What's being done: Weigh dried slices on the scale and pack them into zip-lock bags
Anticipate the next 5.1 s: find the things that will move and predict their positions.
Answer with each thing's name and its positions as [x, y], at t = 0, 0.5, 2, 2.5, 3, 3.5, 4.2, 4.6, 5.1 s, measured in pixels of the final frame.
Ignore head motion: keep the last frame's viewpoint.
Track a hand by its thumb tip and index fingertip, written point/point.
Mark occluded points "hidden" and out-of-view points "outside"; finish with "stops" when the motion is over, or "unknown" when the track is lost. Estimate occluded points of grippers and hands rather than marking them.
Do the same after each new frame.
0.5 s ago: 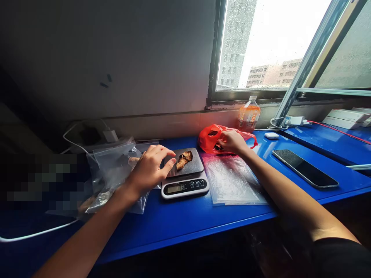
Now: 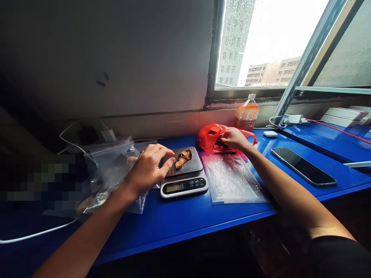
left hand: [174, 159]/[173, 158] [175, 160]/[175, 160] [174, 160]/[174, 159] [173, 160]/[174, 159] [173, 160]/[174, 158] [175, 161]/[175, 160] [180, 165]/[180, 161] stops
right hand: [223, 138]/[222, 142] [212, 147]/[211, 146] [219, 125]/[218, 129] [227, 136]/[223, 134] [232, 135]/[229, 134] [228, 139]/[226, 139] [212, 146]/[210, 140] unknown

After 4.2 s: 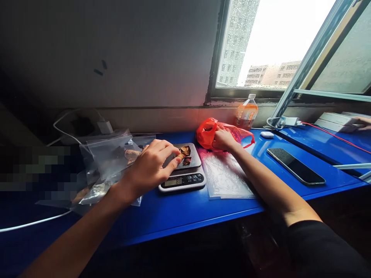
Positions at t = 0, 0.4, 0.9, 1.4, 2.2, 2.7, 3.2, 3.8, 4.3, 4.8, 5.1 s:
small tan dried slice: hidden hidden hidden [210, 154] [195, 158] stops
left hand: [179, 159]/[179, 156] [178, 160]/[178, 156] [177, 157]/[177, 155] [173, 154]/[174, 153] [173, 156]/[174, 154] [172, 155]/[173, 153] [173, 155]/[174, 153] [171, 155]/[172, 153] [171, 154]/[172, 152] [171, 156]/[172, 154] [170, 153]/[170, 151]

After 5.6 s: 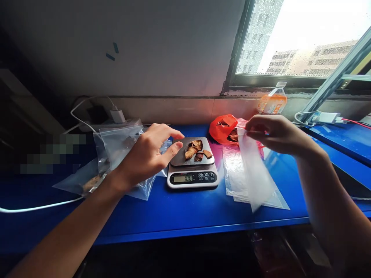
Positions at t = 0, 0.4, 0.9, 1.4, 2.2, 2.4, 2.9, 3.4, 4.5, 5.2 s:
clear zip-lock bag: [255, 170] [236, 221] [210, 219] [193, 222] [167, 247] [165, 247] [175, 243] [172, 249] [172, 258] [165, 269]
left hand: [180, 145]/[183, 141] [207, 175]/[210, 177] [200, 182]/[205, 189] [193, 193]/[174, 193] [179, 229]/[167, 226] [182, 231]/[169, 226] [184, 219]/[174, 218] [186, 218]/[179, 218] [184, 219]/[180, 219] [182, 219]/[177, 219]
right hand: [248, 136]/[246, 138] [215, 175]/[215, 179] [215, 181]/[219, 182] [204, 184]/[209, 185] [187, 151]/[186, 155] [201, 146]/[198, 147] [190, 148]/[193, 151] [201, 144]/[204, 147] [209, 153]/[207, 153] [206, 156]/[195, 158]

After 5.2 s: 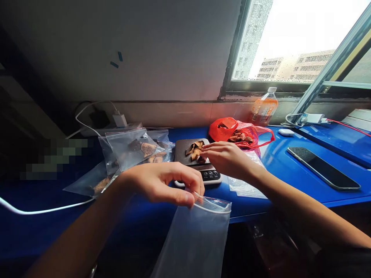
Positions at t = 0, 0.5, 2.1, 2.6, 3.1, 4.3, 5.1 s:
long curled dried slice: [195, 149] [195, 149] [196, 150] [194, 151] [194, 149] [193, 144] [191, 195]
clear zip-lock bag: [194, 239] [194, 241] [189, 253] [183, 249] [182, 249] [185, 212] [188, 187]
left hand: [197, 207]/[193, 209] [197, 206]/[193, 207] [191, 200]/[180, 202] [183, 195]/[173, 197] [181, 195]/[172, 198] [184, 165]/[182, 168] [181, 147]/[181, 141]
right hand: [210, 155]/[199, 157] [204, 160]/[203, 161] [197, 143]/[200, 144] [199, 153]/[199, 155] [202, 144]/[207, 144] [198, 142]/[198, 143] [206, 156]/[200, 153]

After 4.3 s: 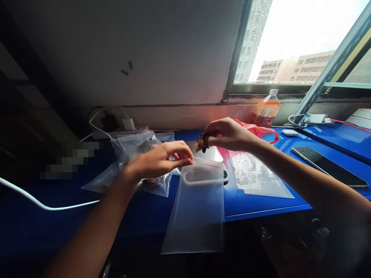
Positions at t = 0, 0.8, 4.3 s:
long curled dried slice: [201, 143] [202, 191] hidden
clear zip-lock bag: [197, 205] [200, 183] [142, 165]
left hand: [194, 162]/[192, 166] [190, 146]/[189, 140] [159, 143]/[154, 137]
right hand: [206, 141]/[205, 142] [214, 154]/[207, 151] [236, 133]/[237, 135]

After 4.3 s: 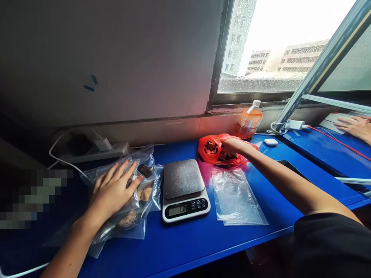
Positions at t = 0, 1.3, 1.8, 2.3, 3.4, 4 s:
left hand: [139, 174]/[135, 163] [143, 177]/[150, 171] [144, 179]/[149, 172] [145, 180]/[149, 173] [144, 185]/[150, 176] [144, 184]/[149, 175]
right hand: [222, 149]/[223, 151] [234, 154]/[229, 155] [224, 150]/[222, 148] unknown

